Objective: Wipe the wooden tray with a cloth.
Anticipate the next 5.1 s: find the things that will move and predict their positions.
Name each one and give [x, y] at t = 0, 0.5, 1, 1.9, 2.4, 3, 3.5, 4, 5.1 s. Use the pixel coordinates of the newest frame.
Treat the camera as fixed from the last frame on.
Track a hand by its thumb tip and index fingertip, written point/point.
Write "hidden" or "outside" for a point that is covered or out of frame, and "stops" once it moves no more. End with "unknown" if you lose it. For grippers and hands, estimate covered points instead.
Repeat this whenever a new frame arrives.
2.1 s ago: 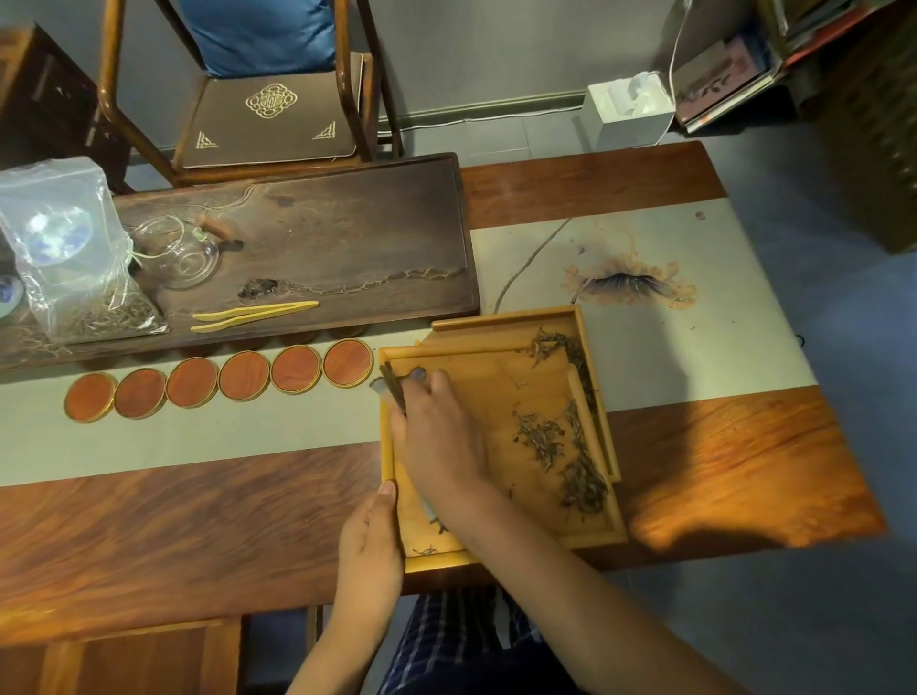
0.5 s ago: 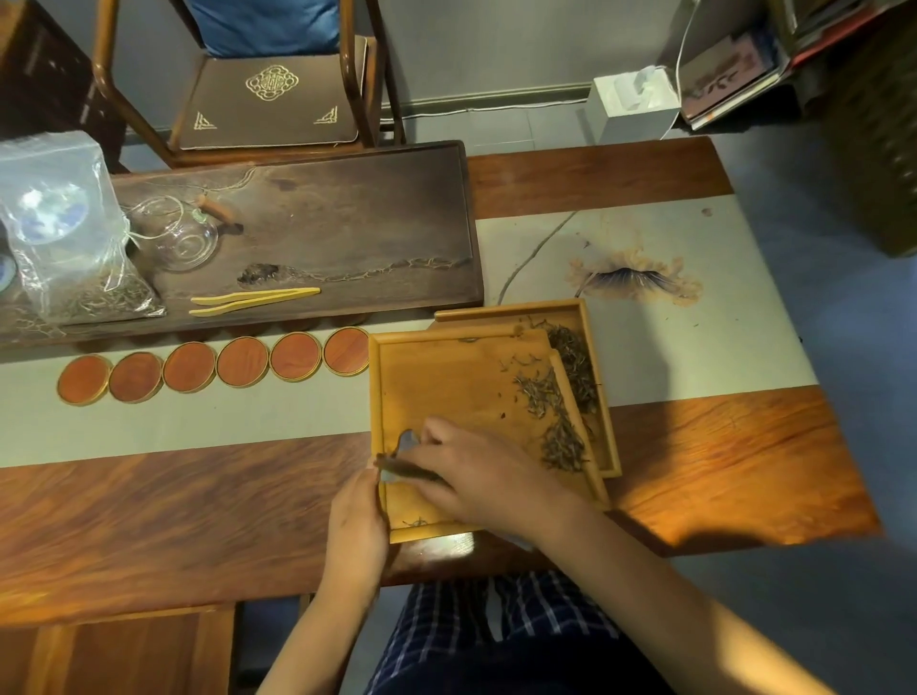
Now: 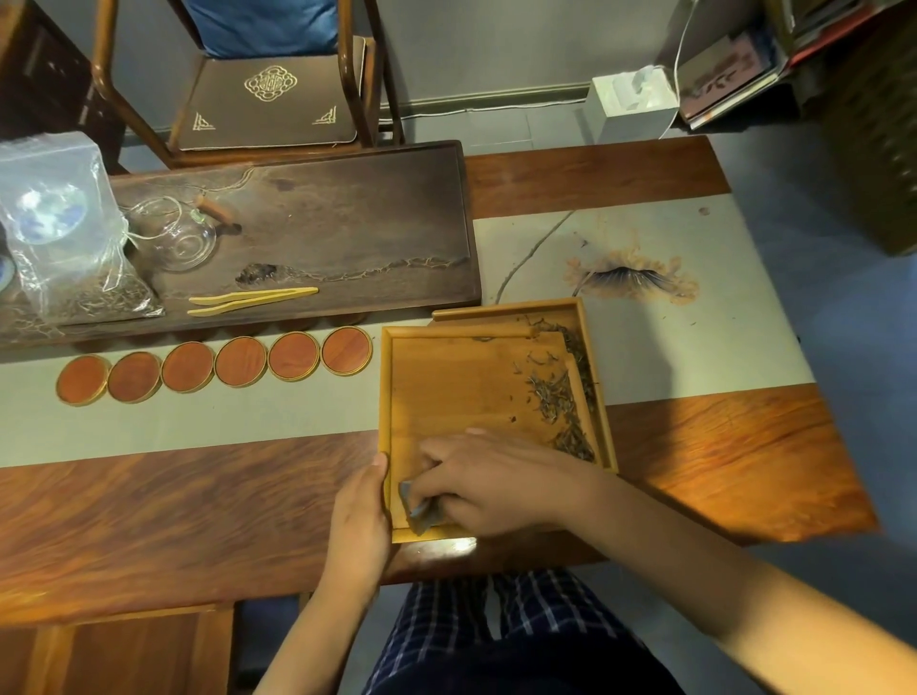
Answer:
square wooden tray: [487, 430] [476, 426] [466, 431] [448, 429] [453, 447] [456, 456] [454, 454] stops
folded blue-grey cloth: [421, 504] [429, 480] [514, 495] [539, 472] [537, 489] [524, 398] [457, 497] [504, 400] [491, 373]
left hand: [378, 453]/[406, 483] [371, 449]/[399, 472] [356, 452]/[384, 480] [332, 453]/[360, 488] [340, 469]/[369, 501] [343, 479]/[372, 510] [341, 477]/[374, 501] [344, 475]/[371, 510] [345, 474]/[377, 502]
right hand: [436, 494]/[407, 503] [441, 472]/[407, 481] [518, 482]/[493, 500] [550, 466]/[521, 481] [558, 500]/[529, 503] [535, 411]/[520, 397] [474, 516]/[450, 499] [515, 418]/[507, 400] [484, 365]/[486, 353]

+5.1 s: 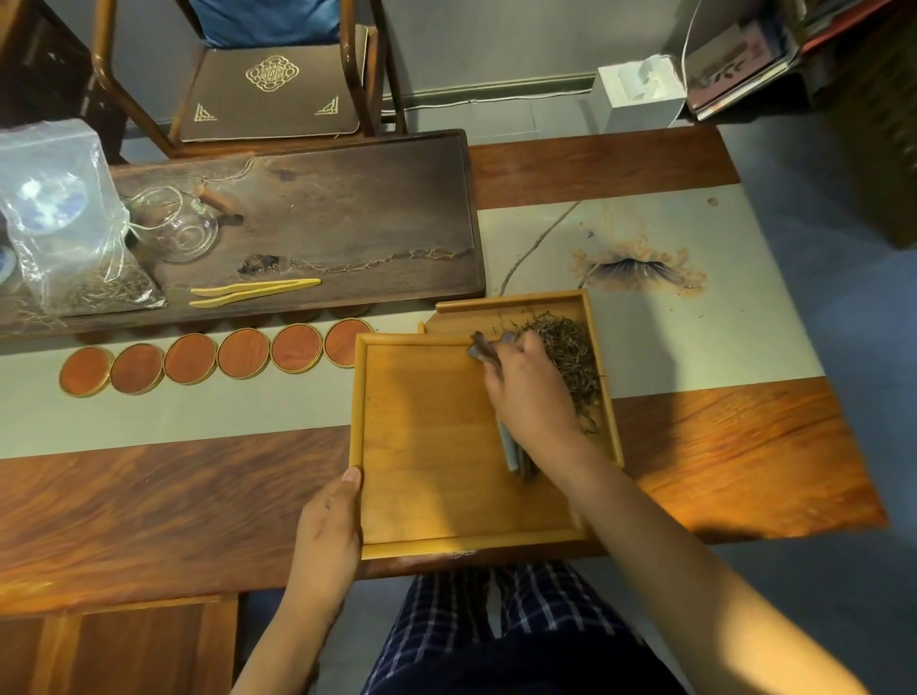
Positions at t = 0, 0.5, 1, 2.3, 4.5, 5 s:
square wooden tray: [461, 441] [444, 433] [436, 441] [452, 455] hidden hidden
folded blue-grey cloth: [496, 365] [457, 425] [518, 385] [544, 421] hidden hidden
left hand: [349, 466]/[380, 494] [331, 455]/[350, 498] [321, 460]/[335, 504] [340, 471]/[353, 518] unknown
right hand: [488, 357]/[491, 345] [455, 440]/[445, 415] [511, 381]/[511, 365] [538, 419]/[535, 405] unknown

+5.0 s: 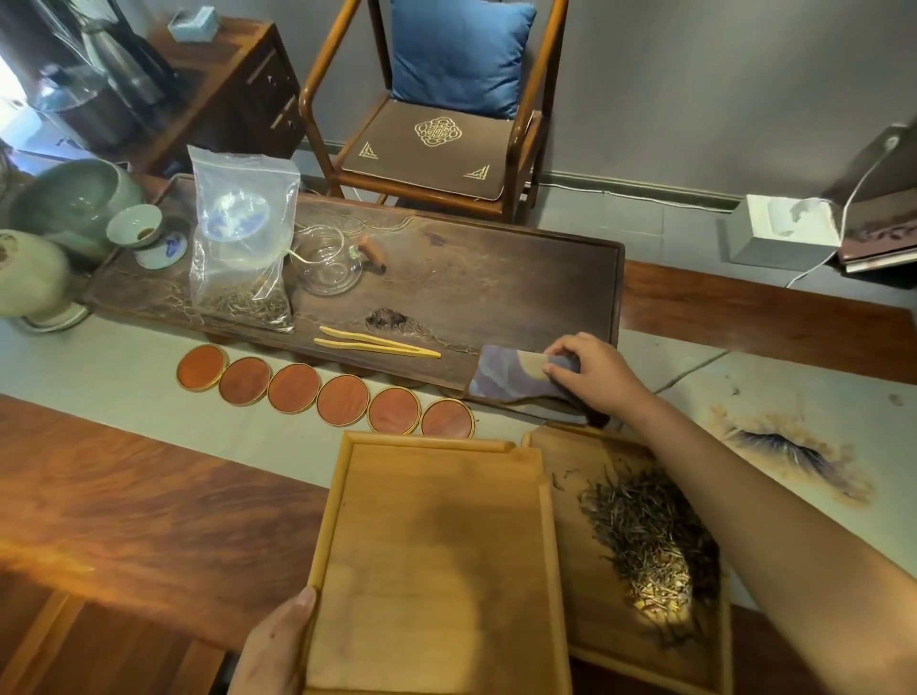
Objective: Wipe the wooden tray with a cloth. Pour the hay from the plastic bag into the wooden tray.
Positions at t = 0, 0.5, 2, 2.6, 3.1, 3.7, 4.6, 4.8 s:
square wooden tray: hidden [419, 497] [378, 507] [381, 515] [387, 512] [400, 522] stops
clear plastic zip bag: [242, 239] [242, 239] [242, 239] [242, 239] [242, 239] [242, 239] [206, 254] [148, 323]
pile of hay-like dried tea leaves: [245, 304] [245, 304] [245, 304] [245, 304] [245, 304] [245, 304] [219, 292] [172, 351]

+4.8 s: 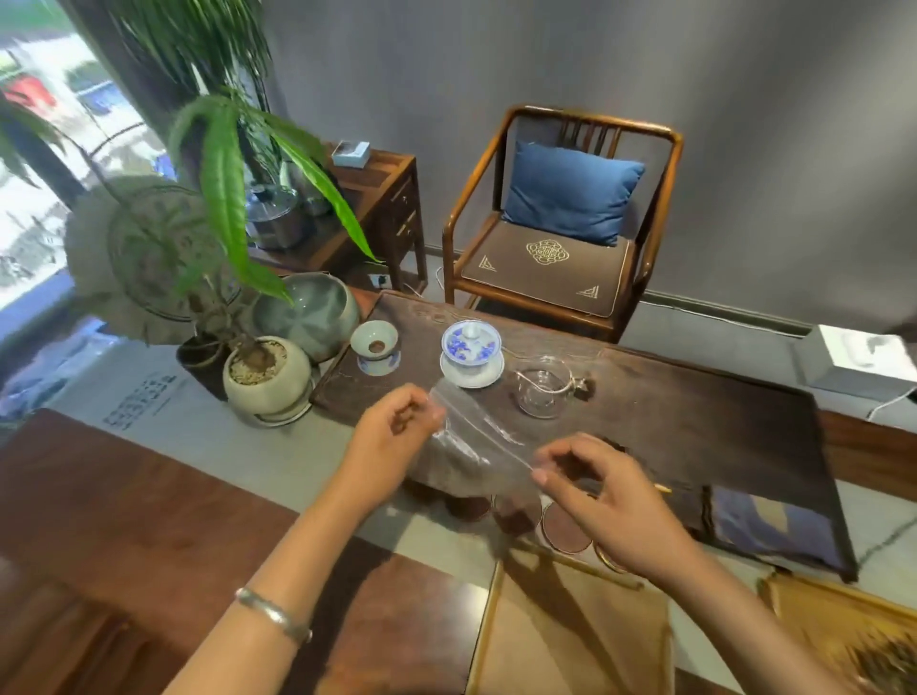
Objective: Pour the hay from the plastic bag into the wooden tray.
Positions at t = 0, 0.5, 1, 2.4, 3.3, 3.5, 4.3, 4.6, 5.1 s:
clear plastic zip bag: [477, 456] [440, 568] [496, 614] [504, 569] [471, 570] [532, 598] outside outside outside
pile of hay-like dried tea leaves: [466, 476] [442, 602] [507, 684] [501, 566] [422, 645] outside outside outside outside
left hand: [443, 415]/[434, 428] [426, 511]/[420, 508] [508, 592]/[527, 629] [423, 567]/[401, 648] [313, 565]/[319, 633] [383, 640]/[394, 618] outside outside outside
right hand: [534, 473]/[530, 472] [474, 594]/[477, 601] [491, 611]/[488, 610] [602, 583]/[609, 626] [402, 694]/[421, 641] outside/[462, 643] outside outside outside

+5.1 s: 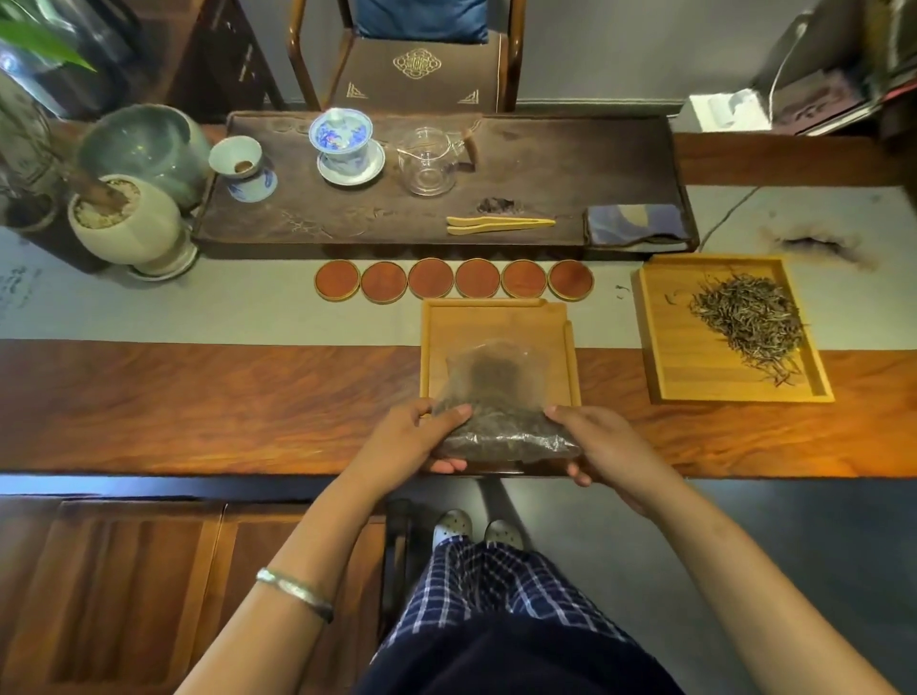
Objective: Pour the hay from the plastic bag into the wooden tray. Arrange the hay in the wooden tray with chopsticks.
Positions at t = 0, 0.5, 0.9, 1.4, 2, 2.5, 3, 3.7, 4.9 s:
clear plastic zip bag: [497, 408] [497, 386] [511, 370] [522, 366] [523, 364] [532, 353] [528, 335] [500, 380] [298, 321]
pile of hay-like dried tea leaves: [499, 427] [498, 393] [503, 369] [505, 366] [505, 386] stops
left hand: [469, 406]/[471, 415] [465, 389]/[462, 395] [459, 375]/[459, 365] [467, 350]/[460, 351] [466, 332]/[457, 338] [469, 308]/[463, 318] [465, 365]/[454, 352] [458, 367]/[458, 384] [258, 351]/[249, 353]
right hand: [544, 401]/[537, 438] [554, 389]/[551, 382] [565, 365]/[562, 352] [584, 350]/[577, 339] [599, 329]/[587, 324] [616, 317]/[600, 314] [607, 375]/[613, 324] [535, 372]/[533, 391] [345, 330]/[346, 332]

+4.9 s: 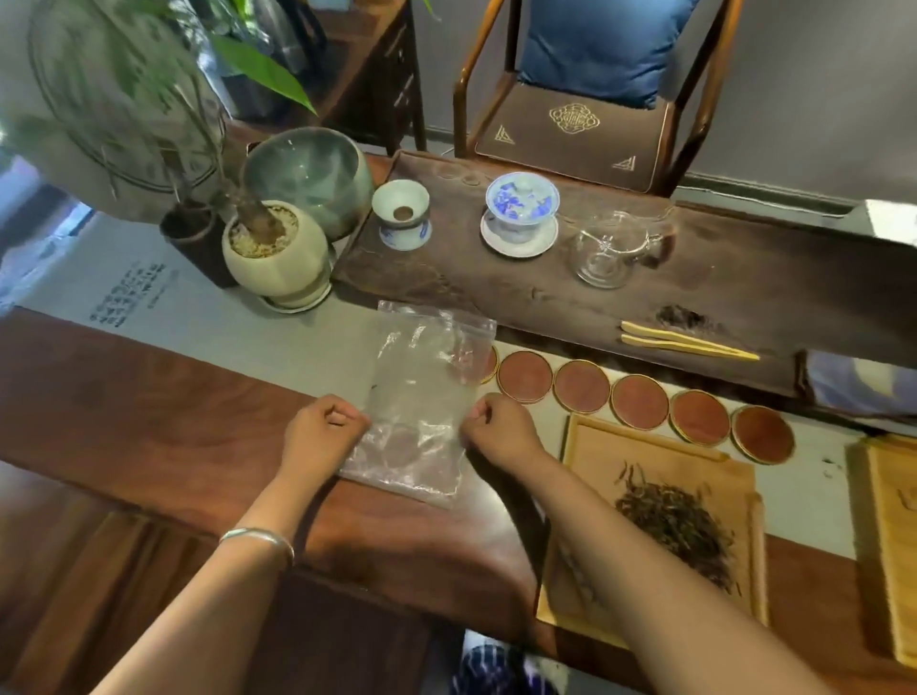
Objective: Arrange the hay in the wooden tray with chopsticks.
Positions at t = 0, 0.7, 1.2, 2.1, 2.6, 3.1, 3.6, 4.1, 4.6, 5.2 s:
bamboo tongs (chopsticks): [688, 342] [672, 340] [756, 444] [680, 602] [652, 615] [646, 593] [614, 616] [659, 572] [618, 553] [630, 614]
pile of hay-like dried tea leaves: [676, 530] [676, 530] [676, 530] [676, 530] [649, 553] [646, 548] [648, 551] [638, 550] stops
left hand: [368, 425]/[358, 425] [534, 504]/[526, 495] [552, 513]/[550, 515] [544, 517]/[543, 528] [550, 526]/[542, 526] stops
right hand: [471, 427]/[471, 428] [667, 349]/[681, 330] [747, 459]/[765, 446] [680, 618]/[688, 614] [651, 635]/[661, 629] [651, 615]/[662, 610] [620, 635]/[626, 635] [661, 590]/[672, 585] [623, 571]/[636, 568] [632, 635]/[642, 629]

